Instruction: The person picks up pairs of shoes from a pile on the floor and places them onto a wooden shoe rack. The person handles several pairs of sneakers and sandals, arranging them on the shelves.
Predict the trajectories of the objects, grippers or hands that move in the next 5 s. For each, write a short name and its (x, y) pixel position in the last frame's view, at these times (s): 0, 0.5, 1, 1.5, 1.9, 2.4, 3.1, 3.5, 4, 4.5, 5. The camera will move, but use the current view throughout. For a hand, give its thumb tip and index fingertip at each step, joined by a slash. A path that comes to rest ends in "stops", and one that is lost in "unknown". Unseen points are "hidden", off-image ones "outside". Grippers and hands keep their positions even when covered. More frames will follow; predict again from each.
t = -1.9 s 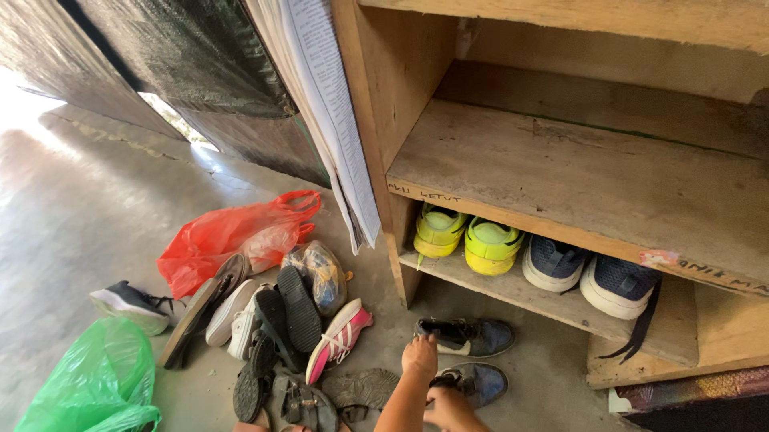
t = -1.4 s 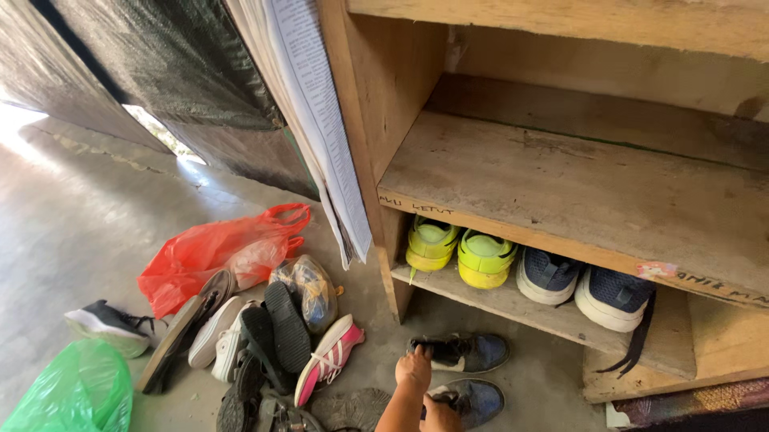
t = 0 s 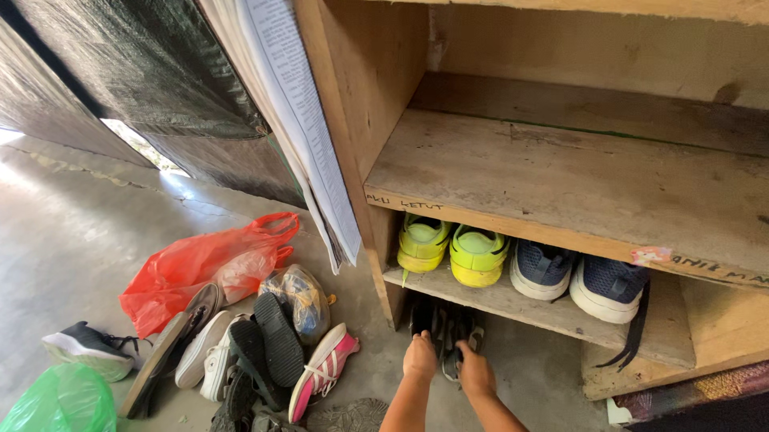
navy and grey sneaker: (424, 319) (421, 325) (420, 320) (430, 313) (440, 314) (432, 310) (433, 312) (433, 312) (433, 312) hidden hidden
navy and grey sneaker: (459, 338) (459, 335) (459, 328) (461, 324) (466, 325) (461, 318) (467, 313) (467, 313) (467, 313) (467, 313) hidden
left hand: (426, 330)/(425, 339) (440, 327)/(420, 324) (428, 333)/(399, 340) (435, 321)/(418, 311) (446, 319)/(438, 309) (443, 311)/(423, 300) (411, 330)/(395, 323) (358, 349)/(342, 342) (271, 380)/(250, 378) (216, 431)/outside outside
right hand: (463, 369)/(460, 344) (441, 356)/(449, 357) (445, 335)/(452, 333) (441, 327)/(446, 324) (450, 322)/(455, 313) (449, 316)/(451, 308) (419, 328)/(420, 318) (366, 346)/(368, 333) (271, 374)/(276, 354) (224, 418)/(230, 382) (208, 422)/(206, 387)

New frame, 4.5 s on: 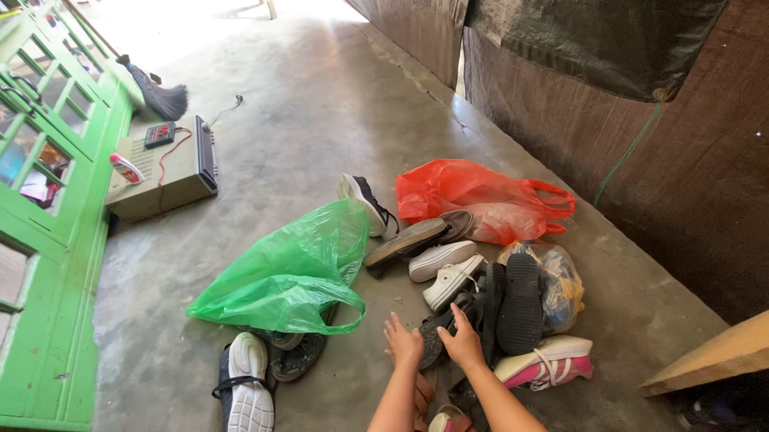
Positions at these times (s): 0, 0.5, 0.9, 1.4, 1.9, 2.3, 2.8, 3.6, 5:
brown canvas sneaker: (406, 245) (406, 245) (406, 245) (403, 245) (408, 266) (466, 367) (438, 386) stops
brown canvas sneaker: (452, 227) (452, 227) (452, 227) (452, 227) (452, 227) (452, 227) (411, 242) (501, 358) (501, 358)
black sneaker with white sole: (364, 204) (364, 204) (364, 204) (364, 204) (364, 204) (364, 204) (364, 204) (364, 204) (379, 234)
left hand: (417, 330)/(391, 312) (405, 364)/(381, 329) stops
right hand: (439, 327)/(454, 301) (418, 318)/(428, 289) (408, 285)/(404, 258) (397, 251)/(388, 241) (399, 267)/(398, 259) (457, 345)/(444, 336) (389, 274)/(398, 265) (464, 312)/(467, 308) (387, 249)/(379, 243)

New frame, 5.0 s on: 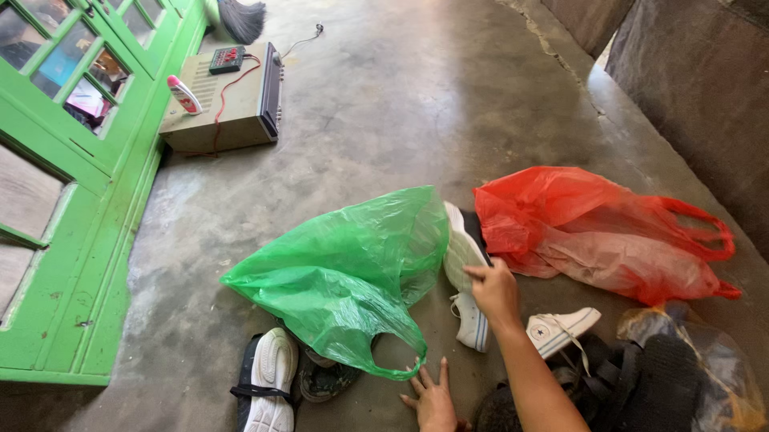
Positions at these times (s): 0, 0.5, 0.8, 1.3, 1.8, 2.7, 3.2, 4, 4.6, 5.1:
black sneaker with white sole: (466, 248) (552, 408) outside outside (533, 430) outside outside stops
green plastic bag: (348, 274) (348, 274) (344, 273) (355, 236) (368, 250) stops
black lace-up shoe with grey sole: (318, 355) (318, 355) (318, 355) (318, 355) (299, 344) outside outside outside outside outside
black lace-up shoe with grey sole: (329, 377) (329, 377) (329, 377) (335, 357) (351, 350) (351, 350) (421, 417) (414, 397) (438, 425) outside
left hand: (466, 424)/(439, 361) (464, 429)/(441, 362) (422, 382)/(363, 373) (379, 317)/(370, 302) (333, 342)/(310, 330) outside outside outside outside outside
right hand: (475, 277)/(466, 265) outside outside outside outside outside outside outside/(382, 420) outside outside

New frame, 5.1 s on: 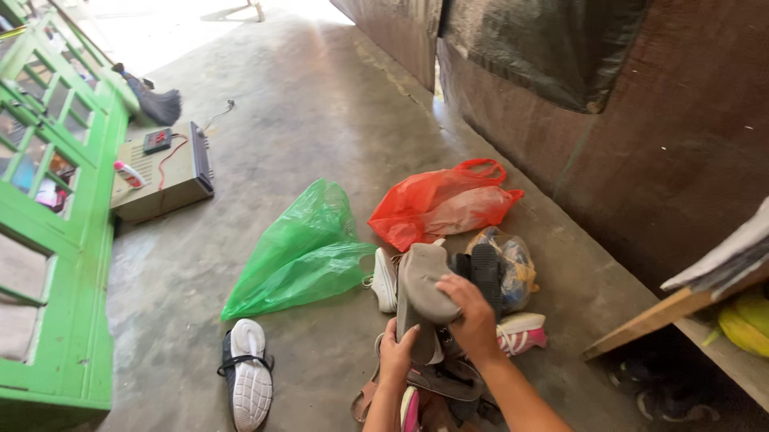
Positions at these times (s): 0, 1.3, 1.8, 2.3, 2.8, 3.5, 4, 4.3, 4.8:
black lace-up shoe with grey sole: (415, 322) (582, 413) (595, 412) (598, 431) outside outside outside outside outside
black lace-up shoe with grey sole: (430, 282) outside outside outside outside outside outside outside outside
left hand: (416, 331)/(410, 324) outside outside/(581, 426) outside outside outside outside outside outside/(691, 415)
right hand: (447, 312)/(442, 283) outside outside outside outside outside outside outside outside

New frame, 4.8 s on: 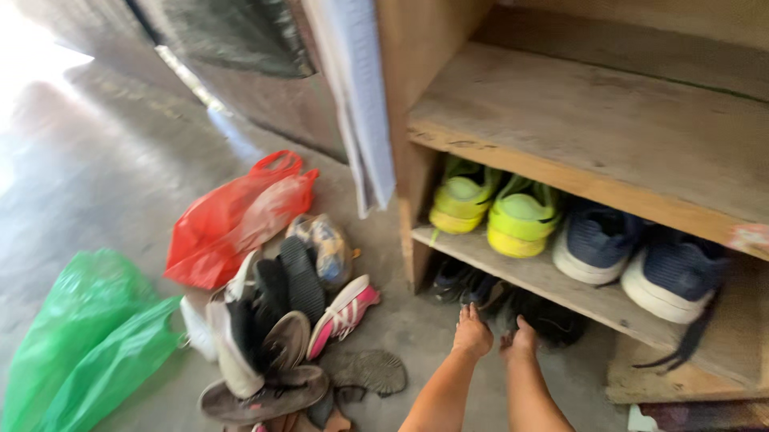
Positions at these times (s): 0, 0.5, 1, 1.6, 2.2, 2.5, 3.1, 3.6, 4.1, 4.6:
brown canvas sneaker: (264, 396) (264, 396) (264, 396) (259, 397) (275, 396) (273, 394) (254, 406) (242, 366) (240, 343) (258, 330)
brown canvas sneaker: (285, 342) (285, 342) (285, 342) (280, 343) (281, 344) (280, 346) (263, 360) (267, 347) (280, 330) (334, 325)
left hand: (484, 324)/(468, 298) (436, 319)/(421, 301) (355, 330)/(342, 314) (294, 371)/(305, 383) (276, 389)/(288, 387) (275, 387)/(281, 391) (243, 411)/(249, 415) (231, 393)/(228, 388) (204, 369)/(216, 360) (216, 350)/(229, 339)
right hand: (520, 307)/(511, 316) (447, 300)/(447, 298) (361, 315)/(370, 305) (285, 343)/(301, 327) (279, 342)/(309, 311) (285, 340)/(306, 324) (277, 345)/(293, 326) (283, 316)/(299, 298) (292, 262)/(316, 245) (343, 225)/(361, 214)

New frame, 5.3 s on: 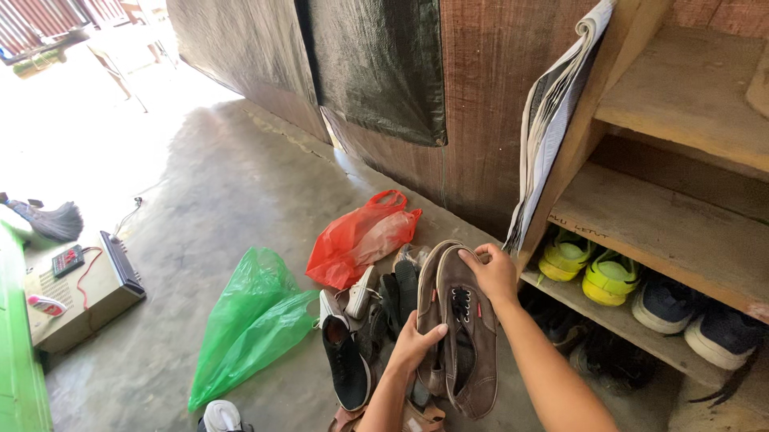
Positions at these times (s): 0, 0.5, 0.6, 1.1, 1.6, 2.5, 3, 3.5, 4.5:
brown canvas sneaker: (433, 314) (424, 300) (418, 294) (414, 270) (408, 272) (445, 310) (508, 324) (554, 285) (571, 255)
brown canvas sneaker: (466, 326) (460, 310) (458, 308) (469, 296) (462, 286) (513, 327) (579, 355) (614, 316) (617, 276)
left hand: (447, 326)/(432, 307) (445, 314)/(431, 298) (441, 309)/(426, 293) (413, 293)/(409, 286) (402, 296)/(396, 287) (434, 312)/(440, 312) (494, 325)/(501, 323) (545, 273)/(549, 267) (560, 220)/(572, 225)
right hand: (461, 254)/(477, 254) (474, 287)/(481, 281) (468, 304)/(472, 303) (482, 289)/(491, 272) (476, 278)/(490, 266) (526, 325)/(519, 329) (599, 363)/(587, 364) (639, 312)/(630, 310) (663, 256)/(648, 250)

